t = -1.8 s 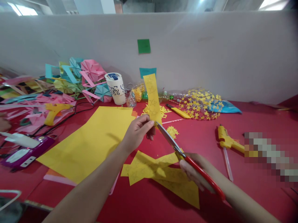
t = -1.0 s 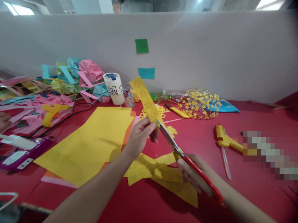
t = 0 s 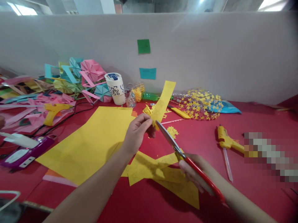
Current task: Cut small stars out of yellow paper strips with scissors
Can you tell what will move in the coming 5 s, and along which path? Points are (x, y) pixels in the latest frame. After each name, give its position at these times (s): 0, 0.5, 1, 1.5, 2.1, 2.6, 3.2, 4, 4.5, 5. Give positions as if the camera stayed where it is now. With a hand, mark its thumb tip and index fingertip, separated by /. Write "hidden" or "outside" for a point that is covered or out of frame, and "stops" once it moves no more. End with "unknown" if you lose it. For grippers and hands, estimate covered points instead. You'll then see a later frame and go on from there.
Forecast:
yellow paper strip with star outlines: (163, 103) (166, 103) (171, 109) (176, 114) (182, 136) (182, 127) (182, 129) (182, 135) (179, 114) (177, 110)
left hand: (152, 120)/(152, 124) (153, 121)/(152, 125) (154, 124)/(155, 129) (155, 124)/(158, 129) (155, 123)/(155, 128) (154, 124)/(155, 129) (155, 125)/(155, 130) (154, 124)/(154, 130) (155, 126)/(157, 131) (155, 125)/(156, 137)

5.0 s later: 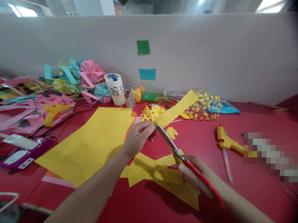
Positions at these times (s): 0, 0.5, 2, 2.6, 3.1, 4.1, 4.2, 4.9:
red-handled scissors: (182, 159) (182, 160) (181, 161) (186, 154) (187, 150) (188, 150) (189, 149) (182, 157)
yellow paper strip with star outlines: (176, 110) (169, 112) (160, 118) (154, 128) (160, 139) stops
small yellow paper star: hidden hidden hidden hidden hidden (176, 156) (177, 155) (156, 125)
left hand: (154, 126)/(155, 138) (155, 127)/(154, 140) (155, 127)/(155, 140) (145, 123)/(141, 134) (150, 134)/(143, 140) (173, 161)/(174, 167) (175, 159)/(176, 166) (154, 128)/(155, 135)
right hand: (173, 167)/(184, 175) (173, 168)/(183, 175) (173, 166)/(183, 175) (176, 157)/(184, 170) (177, 154)/(187, 166) (178, 160)/(181, 163) (178, 157)/(182, 160) (174, 166)/(186, 171)

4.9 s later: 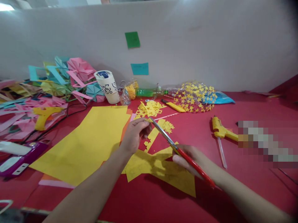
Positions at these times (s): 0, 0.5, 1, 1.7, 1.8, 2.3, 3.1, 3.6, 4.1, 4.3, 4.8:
red-handled scissors: (177, 149) (177, 150) (178, 150) (179, 150) (179, 150) (178, 150) (178, 149) (178, 150) (177, 150) (177, 150) (194, 128)
left hand: (149, 123)/(150, 131) (148, 124)/(150, 131) (148, 124)/(150, 131) (147, 124)/(148, 132) (147, 125)/(147, 132) (147, 124)/(148, 132) (149, 123)/(150, 129) (151, 123)/(151, 130) (151, 123)/(151, 130) (151, 123)/(151, 130) (161, 132)/(155, 138)
right hand: (169, 158)/(181, 162) (169, 161)/(182, 164) (168, 158)/(182, 163) (168, 158)/(182, 164) (168, 158)/(182, 164) (167, 158)/(182, 164) (168, 157)/(180, 163) (166, 155)/(178, 165) (167, 154)/(178, 166) (166, 155)/(177, 165) (188, 127)/(189, 141)

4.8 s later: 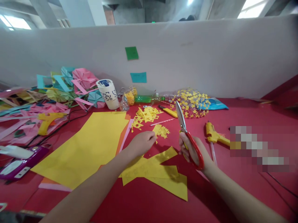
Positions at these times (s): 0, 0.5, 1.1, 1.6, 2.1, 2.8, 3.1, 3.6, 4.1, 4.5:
red-handled scissors: (186, 133) (185, 135) (181, 137) (183, 134) (186, 133) (181, 135) (180, 139) (172, 148) stops
yellow paper strip with star outlines: hidden hidden (146, 132) (157, 142) (163, 133) (153, 146) (146, 143) (144, 129) (147, 131) (146, 131)
left hand: (156, 137)/(151, 143) (165, 136)/(160, 135) (144, 135)/(141, 138) (158, 141)/(159, 145) (154, 136)/(155, 139) (152, 132)/(161, 137) (155, 133)/(152, 119) (146, 123)/(144, 120) (148, 125)/(147, 121) (148, 125)/(147, 120)
right hand: (180, 132)/(182, 145) (176, 137)/(183, 147) (173, 139)/(181, 148) (174, 138)/(182, 149) (180, 133)/(178, 144) (171, 140)/(178, 155) (171, 144)/(179, 153) (165, 155)/(177, 160) (163, 157)/(177, 161) (163, 156)/(175, 163)

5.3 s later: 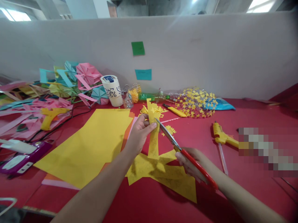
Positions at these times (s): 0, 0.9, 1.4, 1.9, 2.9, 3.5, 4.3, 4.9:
red-handled scissors: (181, 149) (183, 155) (183, 156) (184, 156) (181, 151) (181, 151) (181, 151) (183, 151)
yellow paper strip with star outlines: (154, 129) (164, 130) (164, 131) (165, 131) (151, 118) (149, 127) (148, 128) (146, 130)
left hand: (157, 124)/(154, 118) (155, 124)/(157, 129) (156, 125)/(158, 129) (156, 125)/(158, 127) (153, 120)/(151, 125) (156, 123)/(153, 123) (156, 122)/(153, 122) (155, 125)/(152, 125)

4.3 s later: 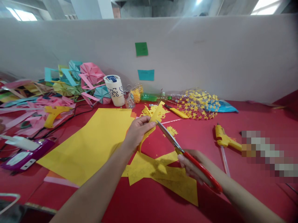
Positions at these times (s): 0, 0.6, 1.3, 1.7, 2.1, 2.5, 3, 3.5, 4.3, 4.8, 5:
yellow paper strip with star outlines: (150, 128) (148, 130) (147, 131) (146, 132) (147, 131) (153, 133) (147, 136) (147, 136) (155, 135) (154, 134) (151, 126)
left hand: (158, 123)/(156, 123) (157, 126)/(154, 126) (153, 126)/(149, 129) (152, 127)/(148, 131) (154, 125)/(150, 128) (158, 125)/(155, 129) (156, 128)/(152, 131) (156, 127)/(154, 128) (158, 126)/(159, 127) (157, 126)/(157, 128) (156, 122)/(154, 125)

